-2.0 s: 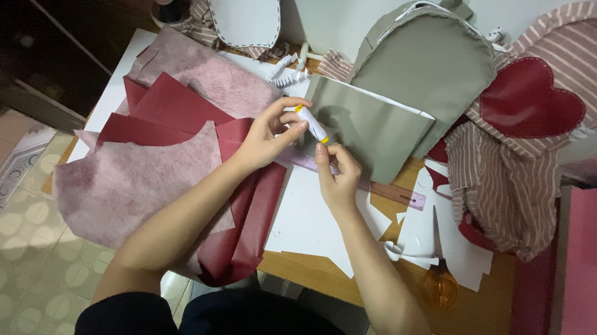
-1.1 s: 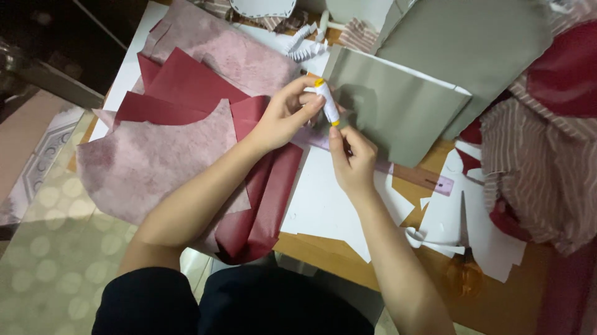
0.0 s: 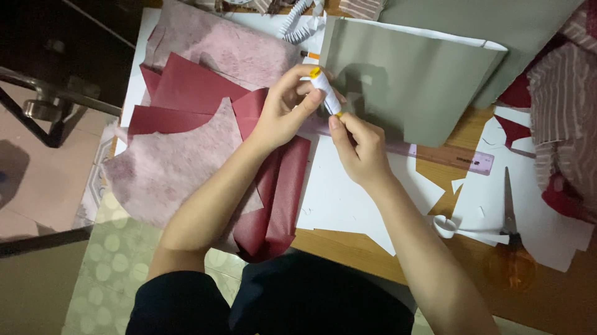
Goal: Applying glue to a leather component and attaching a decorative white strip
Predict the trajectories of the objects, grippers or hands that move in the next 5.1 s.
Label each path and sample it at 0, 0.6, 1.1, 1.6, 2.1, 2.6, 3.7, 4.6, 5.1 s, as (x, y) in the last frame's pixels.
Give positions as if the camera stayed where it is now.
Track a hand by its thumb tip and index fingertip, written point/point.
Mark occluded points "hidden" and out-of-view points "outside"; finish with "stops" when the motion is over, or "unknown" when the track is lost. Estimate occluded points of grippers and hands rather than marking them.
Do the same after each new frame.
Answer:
left hand: (320, 93)/(321, 79) (323, 96)/(332, 81) (324, 90)/(332, 74) (319, 88)/(333, 63) (318, 88)/(331, 62) (324, 96)/(339, 72) (325, 98)/(340, 68) (322, 94)/(331, 65) (318, 92)/(325, 64)
right hand: (334, 121)/(346, 141) (342, 116)/(346, 142) (335, 117)/(337, 136) (332, 118)/(331, 136) (332, 115)/(334, 142) (334, 112)/(334, 141) (332, 112)/(337, 146) (327, 114)/(321, 135) (329, 113)/(317, 130)

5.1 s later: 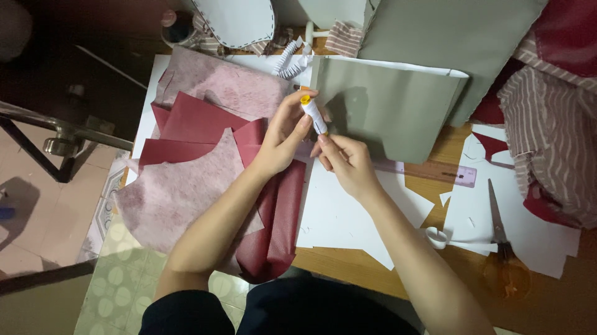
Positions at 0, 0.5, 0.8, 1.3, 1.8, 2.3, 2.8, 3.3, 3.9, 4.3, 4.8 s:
left hand: (309, 120)/(314, 95) (309, 118)/(314, 97) (312, 119)/(318, 97) (309, 119)/(316, 96) (314, 125)/(321, 102) (316, 127)/(323, 105) (317, 128)/(325, 108) (315, 124)/(320, 103) (314, 120)/(321, 97) (316, 126)/(321, 104) (321, 128)/(325, 107)
right hand: (320, 137)/(311, 153) (323, 137)/(317, 161) (323, 137)/(325, 165) (322, 138)/(327, 167) (324, 138)/(328, 168) (324, 137)/(328, 168) (326, 135)/(330, 167) (324, 136)/(332, 170) stops

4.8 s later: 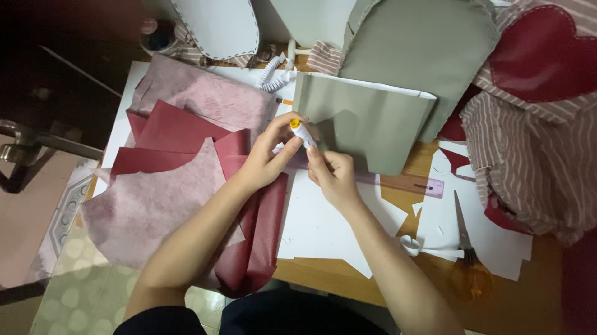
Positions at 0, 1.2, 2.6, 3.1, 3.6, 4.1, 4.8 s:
left hand: (303, 139)/(308, 119) (295, 133)/(304, 114) (299, 135)/(306, 110) (296, 131)/(301, 108) stops
right hand: (307, 149)/(315, 183) (308, 147)/(315, 181) (309, 146)/(317, 182) (306, 150)/(312, 178) (309, 147)/(308, 172) (309, 148)/(307, 170) (309, 146)/(302, 160)

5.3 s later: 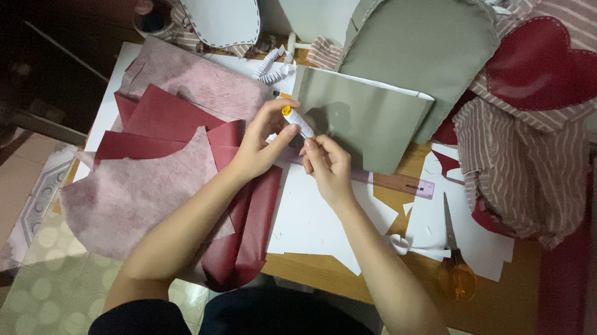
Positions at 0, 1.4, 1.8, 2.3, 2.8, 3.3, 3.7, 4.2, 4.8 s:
right hand: (306, 140)/(299, 154) (306, 142)/(300, 166) (305, 143)/(303, 169) (306, 142)/(305, 171) (307, 142)/(307, 173) stops

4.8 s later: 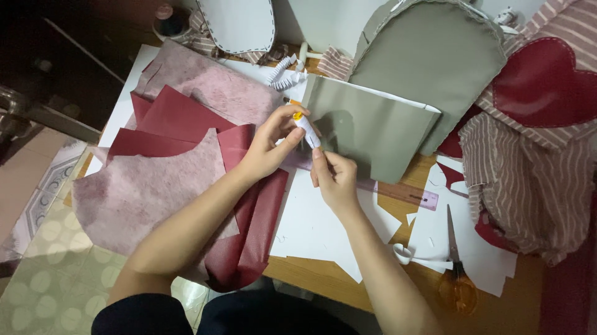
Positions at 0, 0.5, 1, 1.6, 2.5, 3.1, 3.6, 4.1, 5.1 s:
right hand: (315, 148)/(315, 181) (316, 147)/(315, 179) (317, 148)/(314, 176) (317, 149)/(314, 176) (318, 150)/(316, 180) (320, 149)/(317, 179) (320, 149)/(318, 178) (322, 147)/(317, 173) (325, 148)/(324, 170)

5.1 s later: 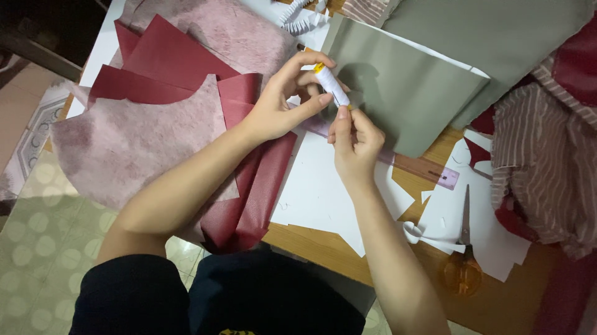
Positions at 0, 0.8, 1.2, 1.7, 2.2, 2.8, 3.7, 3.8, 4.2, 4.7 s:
left hand: (331, 96)/(331, 69) (332, 98)/(330, 73) (332, 100)/(331, 71) (332, 100)/(332, 75) (333, 101)/(332, 76) (336, 103)/(337, 78) (318, 79)/(318, 72) (319, 81)/(320, 73) (329, 93)/(335, 68) (335, 102)/(338, 84)
right hand: (344, 110)/(338, 136) (344, 112)/(341, 139) (345, 111)/(341, 139) (346, 114)/(338, 139) (345, 114)/(340, 140) (341, 112)/(335, 141) (345, 109)/(337, 128) (347, 108)/(337, 128) (360, 105)/(343, 113) (361, 101)/(361, 83)

